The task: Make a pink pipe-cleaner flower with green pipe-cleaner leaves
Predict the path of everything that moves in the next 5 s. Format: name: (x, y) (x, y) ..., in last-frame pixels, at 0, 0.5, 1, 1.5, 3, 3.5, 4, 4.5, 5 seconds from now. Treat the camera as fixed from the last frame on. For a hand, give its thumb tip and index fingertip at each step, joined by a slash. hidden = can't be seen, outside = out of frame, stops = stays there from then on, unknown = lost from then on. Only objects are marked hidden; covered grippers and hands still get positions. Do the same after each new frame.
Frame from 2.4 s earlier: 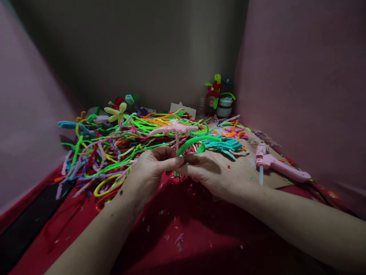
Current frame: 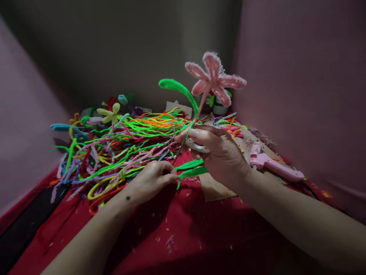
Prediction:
pink pipe-cleaner flower with green leaf: (204, 98) (200, 107) (186, 124) (192, 128) (183, 124) (175, 135) (173, 135) (174, 130) (170, 134)
left hand: (180, 177)/(176, 184) (177, 136)/(176, 143) (185, 156)/(180, 150) (176, 155)/(180, 160) (178, 146)/(178, 148) (181, 151)/(179, 153) (182, 153)/(183, 152) (178, 151)/(176, 138) (183, 157)/(180, 156)
right hand: (190, 132)/(182, 138) (192, 136)/(192, 142) (185, 149)/(179, 154) (180, 150)/(178, 159) (176, 151)/(177, 149) (169, 163)/(167, 164) (170, 163)/(177, 173) (172, 160)/(169, 166) (173, 163)/(169, 166)

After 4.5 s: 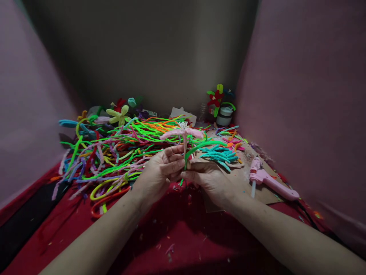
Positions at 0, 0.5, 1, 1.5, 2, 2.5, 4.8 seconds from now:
pink pipe-cleaner flower with green leaf: (185, 142) (180, 145) (176, 142) (178, 142) (183, 138) (186, 141) (191, 164)
red and yellow scissors: (111, 196) (111, 196) (111, 196) (111, 196) (111, 196) (111, 196) (93, 219)
left hand: (188, 162)/(184, 148) (190, 168)/(187, 166) (188, 165)/(189, 165) (188, 163)/(187, 167) (189, 162)/(190, 161) (189, 164)/(192, 165) (117, 205)/(123, 181)
right hand: (183, 172)/(178, 176) (181, 173)/(177, 175) (186, 172)/(177, 177) (187, 175)/(180, 177) (189, 181)/(185, 178) (184, 179)/(185, 183) (188, 185)/(186, 192)

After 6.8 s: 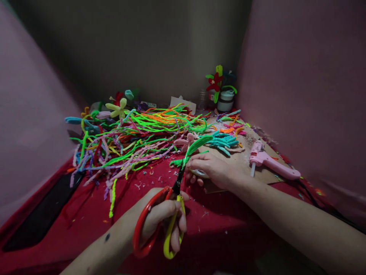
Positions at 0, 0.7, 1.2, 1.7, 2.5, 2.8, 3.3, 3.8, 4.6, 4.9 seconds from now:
pink pipe-cleaner flower with green leaf: (188, 148) (190, 145) (189, 146) (190, 146) (192, 146) (192, 145) (199, 142) (201, 141) (194, 144) (194, 146)
roll of clear tape: (198, 173) (202, 168) (201, 165) (202, 165) (202, 165) (202, 166) (201, 168) (205, 164) (201, 164) (200, 166)
red and yellow scissors: (169, 208) (162, 205) hidden hidden (125, 188) stops
left hand: (185, 203)/(189, 229) (182, 210)/(180, 210) unknown
right hand: (187, 168)/(188, 175) (193, 163)/(191, 167) (190, 160)/(186, 163) (191, 162)/(187, 161) (191, 160)/(187, 160) (191, 159)/(190, 162) (191, 159)/(194, 166) (192, 154)/(189, 157) (194, 155)/(183, 156) (192, 156)/(184, 159)

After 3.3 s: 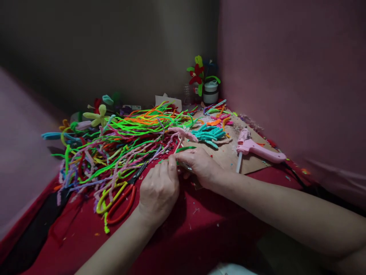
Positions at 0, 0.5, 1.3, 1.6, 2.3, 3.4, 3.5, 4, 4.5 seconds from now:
pink pipe-cleaner flower with green leaf: (180, 141) (181, 139) (173, 144) (173, 146) (173, 145) (174, 145) (168, 139) (168, 121) (162, 128)
roll of clear tape: (186, 167) (188, 163) (185, 163) (185, 164) (177, 166) hidden hidden (203, 178) (203, 178)
left hand: (173, 169)/(173, 157) (165, 163)/(164, 148) (166, 165)/(172, 162) (163, 163)/(165, 155) (168, 171)/(168, 174) (165, 168)/(166, 174) (161, 164)/(163, 170) (167, 155)/(163, 153) (168, 151)/(166, 140)
right hand: (174, 159)/(178, 166) (173, 154)/(172, 157) (175, 155)/(165, 158) (173, 156)/(166, 160) (165, 169)/(161, 162) (185, 189)/(190, 179) (184, 185)/(186, 179) (163, 148)/(171, 155) (157, 157)/(157, 163)

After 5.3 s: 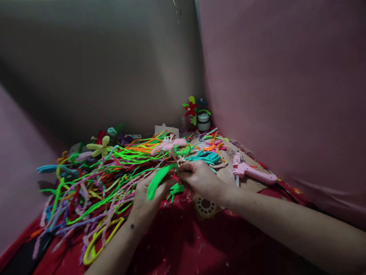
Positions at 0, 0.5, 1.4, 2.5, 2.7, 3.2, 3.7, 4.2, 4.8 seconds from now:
pink pipe-cleaner flower with green leaf: (173, 154) (204, 125) hidden (199, 131) stops
bunch of green pipe-cleaner leaves: (176, 190) (176, 190) (176, 190) (186, 185) (185, 182) (177, 194) stops
left hand: (175, 179)/(173, 176) (189, 197)/(194, 198) (188, 197)/(194, 196) (177, 190)/(175, 187) (176, 188)/(175, 189) (163, 179)/(165, 178) (139, 184)/(139, 183) (131, 179)/(130, 178) (133, 182)/(134, 185)
right hand: (179, 173)/(175, 179) (205, 139)/(208, 140) unknown

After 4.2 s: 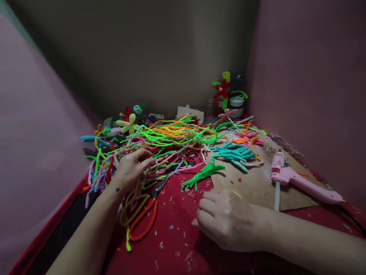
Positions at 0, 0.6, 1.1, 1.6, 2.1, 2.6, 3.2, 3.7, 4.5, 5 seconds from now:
wire stem with white stamens: hidden hidden hidden hidden hidden (160, 172) (162, 137) (173, 154) (195, 160) (199, 164)
left hand: (156, 160)/(155, 159) (157, 162)/(157, 165) (153, 164)/(155, 165) (153, 173)/(155, 170) (154, 169)/(156, 173) (153, 167)/(155, 172) (160, 170)/(159, 173) (160, 164)/(164, 162) (199, 174)/(198, 179) (201, 183)/(202, 176)
right hand: (198, 219)/(207, 224) (176, 168)/(174, 171) (173, 166)/(171, 168) (175, 164)/(173, 165) (177, 163)/(170, 162) (169, 168)/(170, 169) (160, 138)/(163, 139) (169, 149)/(174, 150) (191, 158)/(191, 165) (194, 158)/(193, 168)

